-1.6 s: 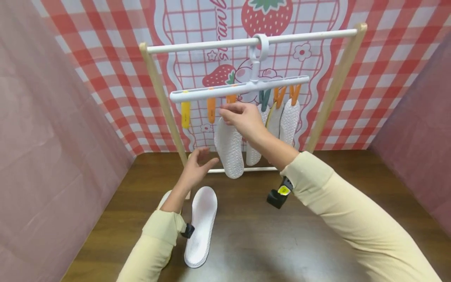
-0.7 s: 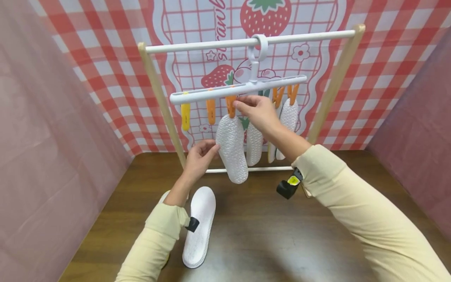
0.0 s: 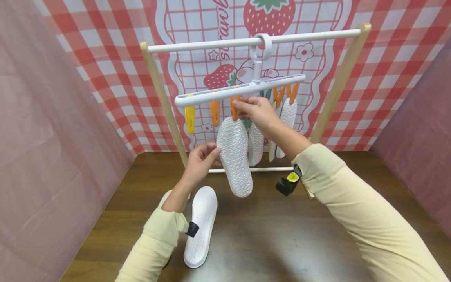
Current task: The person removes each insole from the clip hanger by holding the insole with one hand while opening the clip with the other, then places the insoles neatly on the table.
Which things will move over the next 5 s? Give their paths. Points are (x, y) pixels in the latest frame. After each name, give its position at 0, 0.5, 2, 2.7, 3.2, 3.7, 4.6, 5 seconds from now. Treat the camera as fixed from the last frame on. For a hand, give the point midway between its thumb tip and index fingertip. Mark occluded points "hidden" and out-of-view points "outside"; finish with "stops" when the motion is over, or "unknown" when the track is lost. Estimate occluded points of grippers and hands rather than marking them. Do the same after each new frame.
white textured insole: (235, 156) (235, 156) (236, 183) (236, 194) (236, 200) (237, 205) (241, 216) (241, 219)
left hand: (224, 149) (225, 150) (226, 168) (228, 176) (229, 181) (230, 185) (235, 194) (236, 196)
right hand: (238, 104) (238, 103) (240, 104) (237, 104) (240, 107) (248, 109) (266, 111) (269, 111)

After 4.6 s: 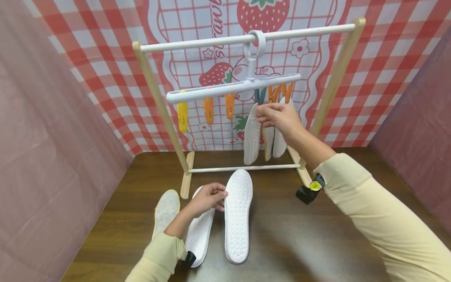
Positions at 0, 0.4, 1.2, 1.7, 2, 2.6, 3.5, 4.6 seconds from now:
white textured insole: (238, 215) (239, 218) (238, 225) (238, 229) stops
left hand: (232, 193) (233, 195) (233, 200) (231, 204) (230, 205) (231, 196) (234, 151) (252, 131)
right hand: (262, 109) (265, 109) (268, 111) (270, 111) (270, 110) (272, 109) (273, 104) (273, 101)

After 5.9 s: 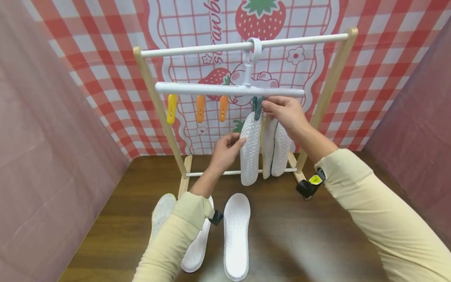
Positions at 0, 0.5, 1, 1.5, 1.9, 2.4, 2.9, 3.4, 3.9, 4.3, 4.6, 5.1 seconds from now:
white textured insole: (250, 148) (253, 150) (255, 152) (255, 153) (254, 152) (256, 154) (255, 157) (256, 166) (257, 173) (257, 182) (258, 187) (257, 195)
left hand: (249, 138) (250, 138) (252, 139) (251, 140) (249, 140) (249, 142) (248, 145) (250, 152) (250, 158) (251, 164) (252, 168) (252, 176)

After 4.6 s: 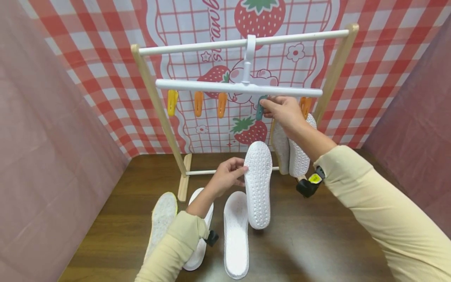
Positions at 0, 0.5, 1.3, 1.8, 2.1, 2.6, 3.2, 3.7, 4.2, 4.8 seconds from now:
white textured insole: (258, 185) (257, 193) (260, 203) (263, 208) (264, 210) (267, 213) (267, 217) (265, 220) (266, 226) (267, 228)
left hand: (252, 166) (251, 174) (255, 182) (256, 186) (258, 187) (261, 190) (262, 192) (259, 195) (259, 198) (260, 202)

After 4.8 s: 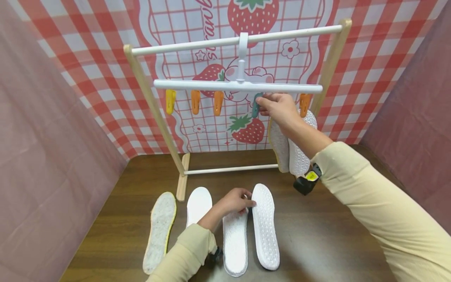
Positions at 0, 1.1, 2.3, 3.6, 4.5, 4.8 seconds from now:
grey felt insole with yellow edge: (279, 143) (279, 143) (279, 143) (279, 143) (269, 142) (269, 144)
left hand: (257, 200) (255, 201) (255, 145) (263, 129) (265, 137) (266, 139)
right hand: (261, 99) (276, 102) (287, 101) (285, 101) (279, 103) (279, 103)

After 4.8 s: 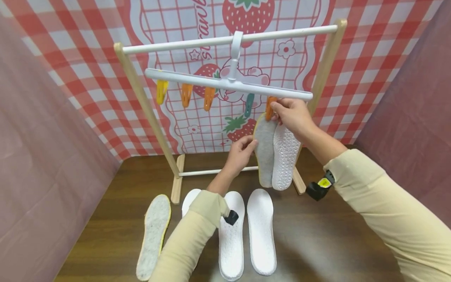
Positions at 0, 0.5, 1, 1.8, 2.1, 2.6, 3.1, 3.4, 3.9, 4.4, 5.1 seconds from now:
grey felt insole with yellow edge: (265, 150) (265, 152) (261, 154) (258, 161) (258, 163) (261, 166) (261, 169) (263, 170) (259, 171) (255, 171) (267, 179)
left hand: (262, 140) (260, 142) (257, 143) (252, 148) (253, 151) (256, 152) (257, 154) (257, 155) (255, 156) (252, 156) (261, 163)
right hand: (274, 104) (274, 105) (273, 105) (273, 104) (274, 104) (277, 103) (285, 109) (298, 107) (297, 99) (291, 98) (294, 101)

